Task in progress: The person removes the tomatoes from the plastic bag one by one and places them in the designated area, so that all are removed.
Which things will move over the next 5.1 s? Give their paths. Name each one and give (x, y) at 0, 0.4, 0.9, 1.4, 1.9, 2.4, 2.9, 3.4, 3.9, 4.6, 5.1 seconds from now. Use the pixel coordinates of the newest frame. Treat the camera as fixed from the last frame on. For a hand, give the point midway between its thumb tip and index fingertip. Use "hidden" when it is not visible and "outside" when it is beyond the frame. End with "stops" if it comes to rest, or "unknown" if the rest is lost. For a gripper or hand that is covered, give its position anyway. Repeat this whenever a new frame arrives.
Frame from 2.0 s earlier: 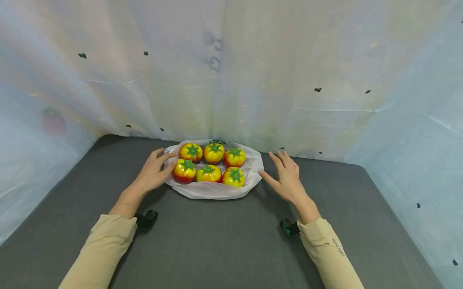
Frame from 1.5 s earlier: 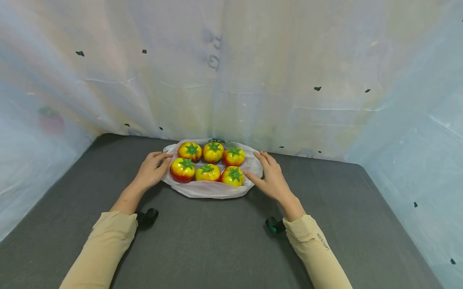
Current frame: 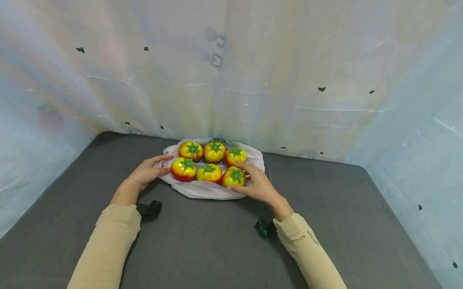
yellow-red tomato: (234, 177) (236, 174) (246, 165) (258, 157) (269, 153) (277, 153) (278, 158) stops
right hand: (229, 178) (231, 174) (242, 162) (255, 153) (266, 149) (275, 148) (277, 153) (277, 155) (284, 150) (271, 141) (250, 140)

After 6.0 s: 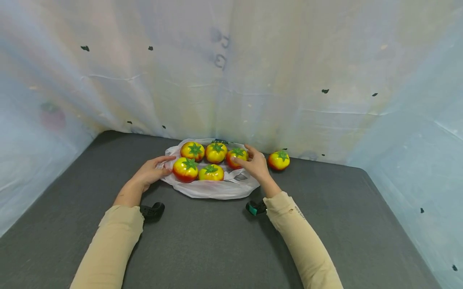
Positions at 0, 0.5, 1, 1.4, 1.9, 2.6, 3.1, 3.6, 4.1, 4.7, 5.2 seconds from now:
yellow-red tomato: (237, 158) (237, 158) (237, 158) (240, 156) (245, 157) (254, 158) (261, 156) (272, 154) (284, 154) (294, 155) (302, 156)
right hand: (236, 151) (235, 154) (236, 155) (238, 153) (243, 154) (253, 155) (261, 153) (273, 151) (283, 150) (295, 152) (303, 153)

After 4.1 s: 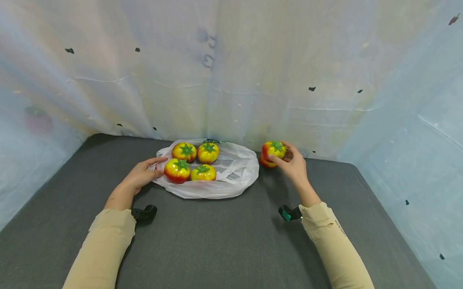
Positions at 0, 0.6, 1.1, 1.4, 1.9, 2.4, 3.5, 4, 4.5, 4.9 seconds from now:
yellow-red tomato: (274, 152) (284, 152) (292, 153) (295, 156) (295, 161) stops
right hand: (274, 148) (285, 149) (293, 150) (296, 153) (297, 158) (297, 161) (302, 158) (301, 152) (289, 148) (278, 148)

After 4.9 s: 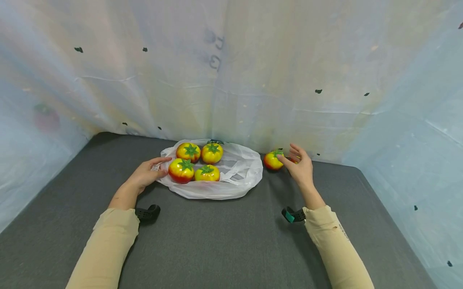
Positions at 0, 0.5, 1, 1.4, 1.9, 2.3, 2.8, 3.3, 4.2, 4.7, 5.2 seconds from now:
right hand: (283, 150) (265, 150) (254, 152) (246, 154) (235, 157) (223, 161) (213, 165) (206, 170) (207, 174) (209, 173) (205, 172)

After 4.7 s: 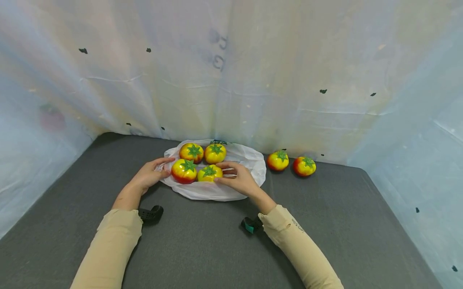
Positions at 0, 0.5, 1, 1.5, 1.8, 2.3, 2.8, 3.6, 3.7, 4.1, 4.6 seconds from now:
yellow-red tomato: (210, 174) (210, 174) (217, 170) (229, 166) (236, 165) (247, 166) (258, 166) (274, 163) (277, 163) (287, 161) (299, 158)
right hand: (212, 173) (208, 173) (216, 169) (228, 164) (235, 164) (247, 164) (258, 165) (274, 162) (277, 161) (289, 159) (300, 155)

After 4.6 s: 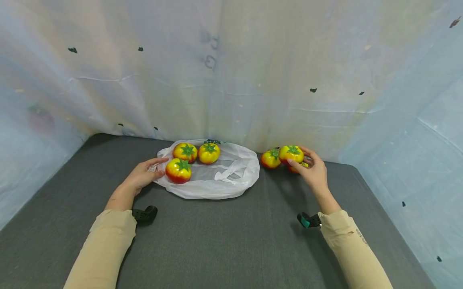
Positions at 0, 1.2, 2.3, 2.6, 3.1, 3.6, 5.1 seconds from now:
yellow-red tomato: (292, 156) (315, 152) (320, 165) stops
right hand: (293, 153) (319, 150) (324, 163) (324, 168) (325, 167) (328, 158) (271, 144)

